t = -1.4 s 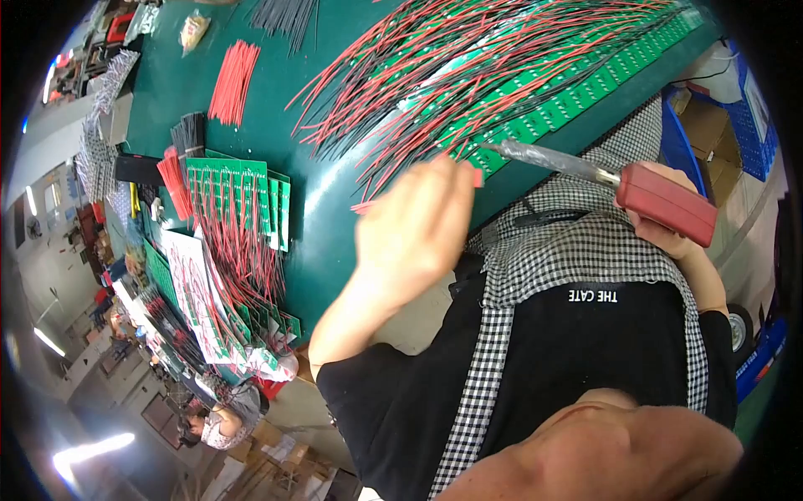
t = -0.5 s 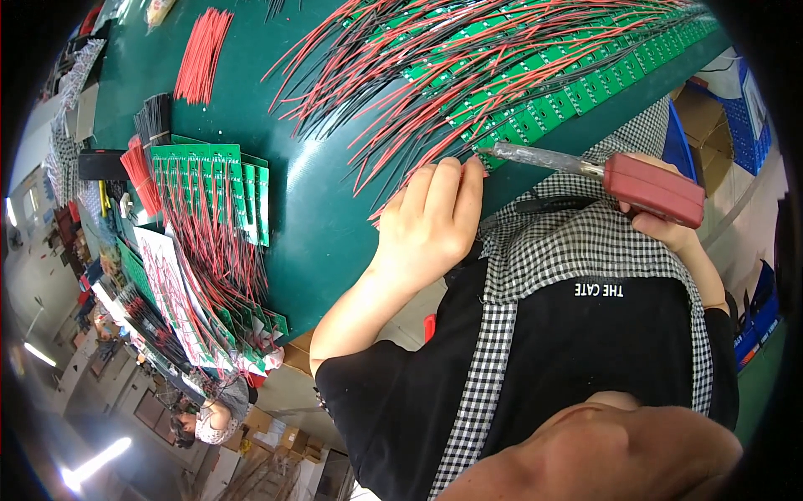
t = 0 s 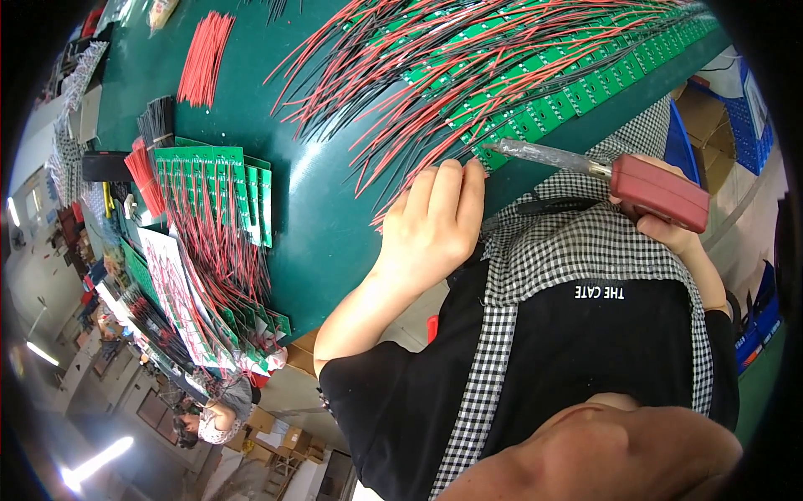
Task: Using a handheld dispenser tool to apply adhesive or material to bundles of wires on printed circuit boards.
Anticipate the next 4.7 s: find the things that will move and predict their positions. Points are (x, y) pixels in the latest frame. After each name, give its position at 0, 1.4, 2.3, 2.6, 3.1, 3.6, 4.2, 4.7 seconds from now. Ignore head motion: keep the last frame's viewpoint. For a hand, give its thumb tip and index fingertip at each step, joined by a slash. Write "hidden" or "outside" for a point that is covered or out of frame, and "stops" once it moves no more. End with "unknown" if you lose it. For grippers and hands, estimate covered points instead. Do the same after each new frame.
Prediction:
red soldering gun: (636, 183) (635, 183) (650, 177) (647, 171) (645, 174) (653, 176) (648, 175) (656, 178)
small bunch of red wires: (428, 198) (435, 191) (436, 198) (446, 174) (447, 175) (445, 176) (459, 167) (459, 169)
left hand: (458, 187)/(467, 164) (475, 169)/(475, 149) (476, 184)/(481, 164) (485, 160)/(489, 140) (488, 157)/(490, 135) (487, 158)/(489, 136) (495, 156)/(502, 127) (494, 158)/(500, 129)
right hand: (643, 235)/(621, 148) (634, 230)/(632, 156) (653, 218)/(639, 139) (648, 215)/(634, 146) (647, 218)/(634, 145) (655, 222)/(642, 149) (649, 216)/(639, 147) (655, 221)/(644, 150)

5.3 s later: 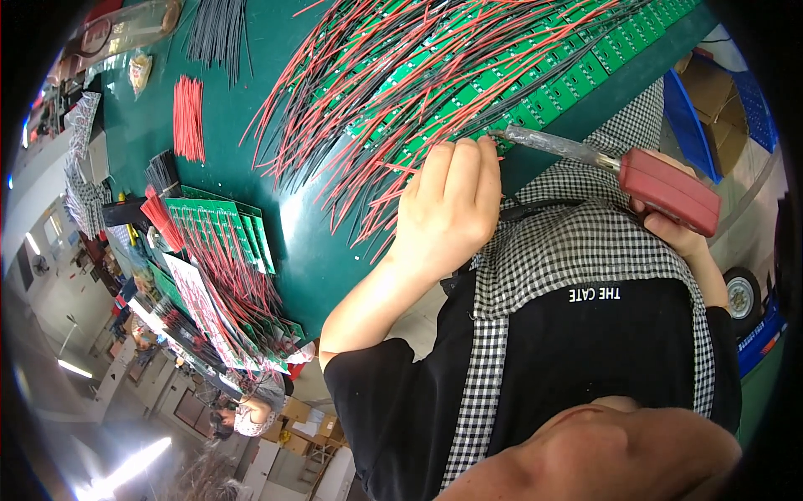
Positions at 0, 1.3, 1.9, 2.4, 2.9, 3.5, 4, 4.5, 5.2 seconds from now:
red soldering gun: (644, 178) (659, 178) (660, 178) (665, 177) (672, 174) (666, 178) (678, 177) (670, 181) (668, 185)
small bunch of red wires: (442, 165) (438, 179) (456, 165) (457, 163) (466, 159) (462, 159) (475, 149) stops
left hand: (475, 166)/(480, 142) (474, 172)/(477, 146) (495, 159)/(495, 136) (499, 160)/(499, 135) (510, 149)/(513, 126) (507, 151)/(512, 124) (514, 148)/(532, 115) (516, 139)/(525, 111) (508, 144)/(528, 112)
right hand: (643, 226)/(636, 143) (656, 228)/(645, 155) (662, 226)/(647, 144) (664, 230)/(653, 143) (674, 223)/(659, 141) (671, 229)/(656, 142) (680, 224)/(669, 145) (669, 226)/(663, 144) (668, 232)/(664, 150)

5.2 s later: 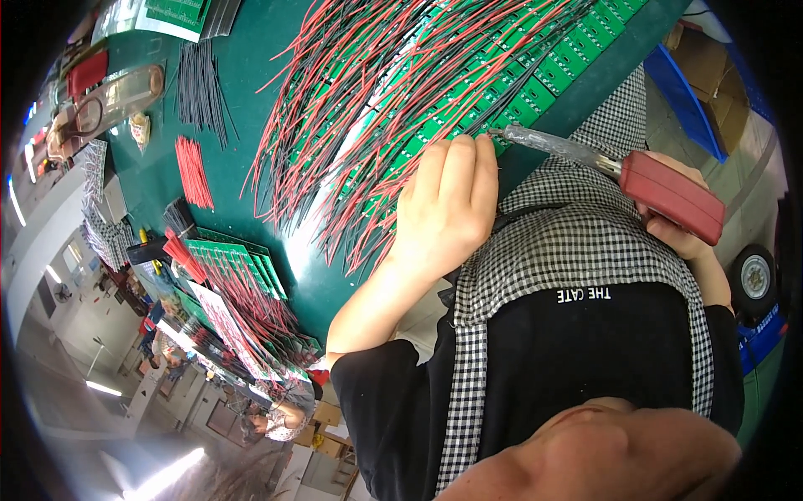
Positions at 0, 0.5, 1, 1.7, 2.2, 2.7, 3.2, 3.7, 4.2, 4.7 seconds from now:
red soldering gun: (645, 183) (668, 175) (658, 174) (672, 169) (667, 171) (684, 163) (689, 161) (677, 169) (673, 178) (684, 169)
small bunch of red wires: (435, 178) (434, 176) hidden hidden hidden (455, 167) (431, 156) hidden hidden hidden
left hand: (471, 168)/(484, 137) (474, 166)/(485, 138) (488, 154)/(493, 124) (494, 148)/(508, 115) (499, 138)/(506, 109) (489, 148)/(489, 130) (453, 148)/(461, 130) (496, 136)/(515, 103) (493, 133)/(515, 104) (486, 134)/(509, 106)
right hand: (645, 232)/(640, 145) (668, 229)/(646, 164) (660, 221)/(649, 143) (675, 220)/(655, 155) (669, 221)/(661, 138) (682, 216)/(666, 148) (690, 212)/(669, 141) (673, 221)/(662, 160) (665, 223)/(670, 139) (683, 220)/(663, 161)

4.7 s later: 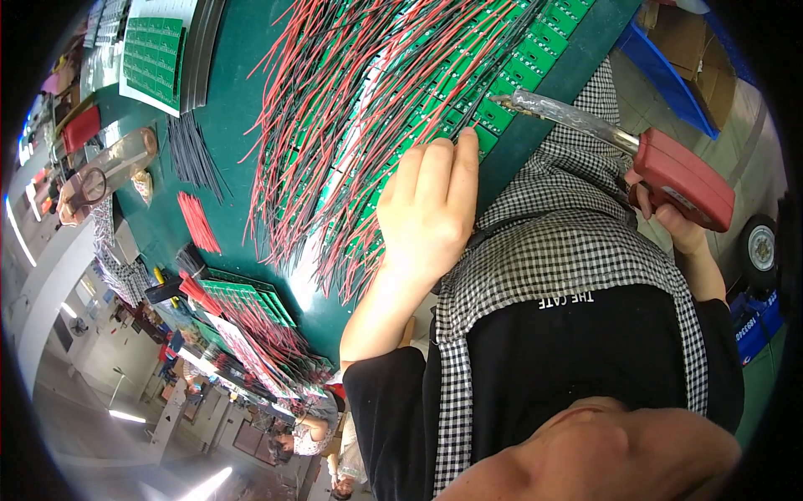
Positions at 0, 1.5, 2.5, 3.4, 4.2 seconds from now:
red soldering gun: (657, 164) (661, 167) (696, 144) outside (674, 19)
small bunch of red wires: hidden hidden (193, 208) (187, 237) (180, 248)
left hand: (450, 165)/(466, 136) (480, 124)/(472, 125) (202, 220)/(201, 220) (188, 227)/(183, 225) (177, 244)/(174, 236)
right hand: (659, 218)/(636, 158) (659, 220)/(640, 154) (682, 190)/(675, 129) (664, 57)/(642, 1) (665, 66)/(646, 23)

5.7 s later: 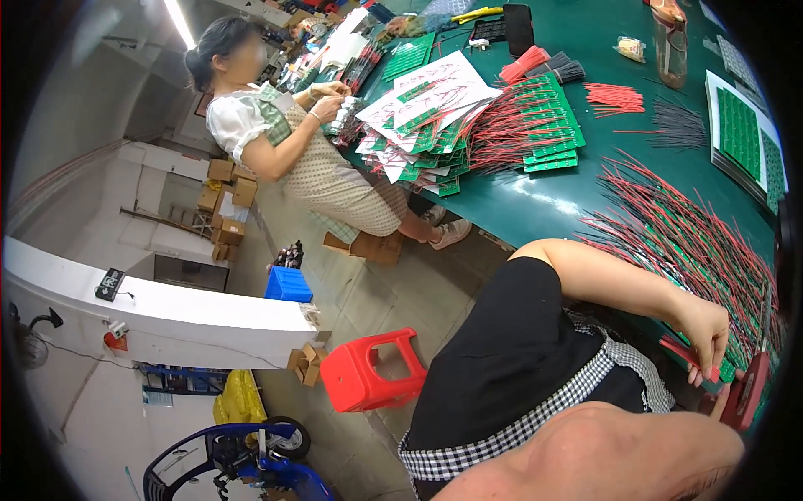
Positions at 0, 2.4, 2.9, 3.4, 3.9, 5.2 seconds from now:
red soldering gun: (754, 380) hidden hidden hidden (762, 367) (726, 408)
small bunch of red wires: (690, 358) (686, 307) (685, 308) (686, 308) (688, 303) (733, 314)
left hand: (703, 378)/(702, 380) (705, 314)/(705, 318) (703, 317)/(704, 321) (704, 318)/(704, 321) (705, 311)/(707, 315) (730, 334)/(730, 336)

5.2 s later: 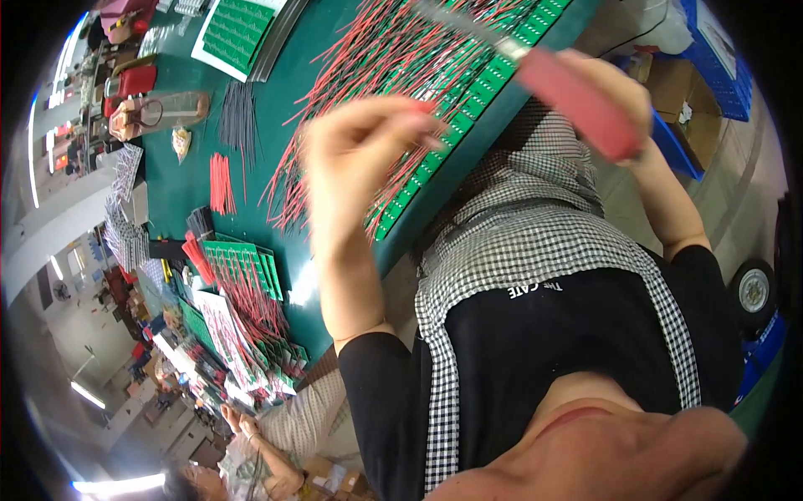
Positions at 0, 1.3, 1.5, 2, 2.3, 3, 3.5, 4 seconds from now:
red soldering gun: (550, 80) (593, 162) (588, 171) (611, 154) (604, 152) (616, 148) (613, 150) (606, 152)
small bunch of red wires: (383, 123) (436, 134) (437, 136) (437, 131) (444, 123) (446, 123) (454, 114) (455, 114)
left hand: (412, 124)/(420, 116) (459, 134)/(456, 121) (459, 134)/(456, 121) (455, 132)/(461, 113) (470, 121)/(467, 106) (467, 125)/(466, 106) (474, 118)/(476, 97) (475, 120)/(475, 97)
right hand: (567, 114)/(555, 65) (597, 196)/(587, 141) (590, 206)/(591, 140) (610, 190)/(599, 136) (606, 188)/(596, 131) (612, 191)/(601, 134) (615, 183)/(601, 132) (606, 188)/(600, 131)

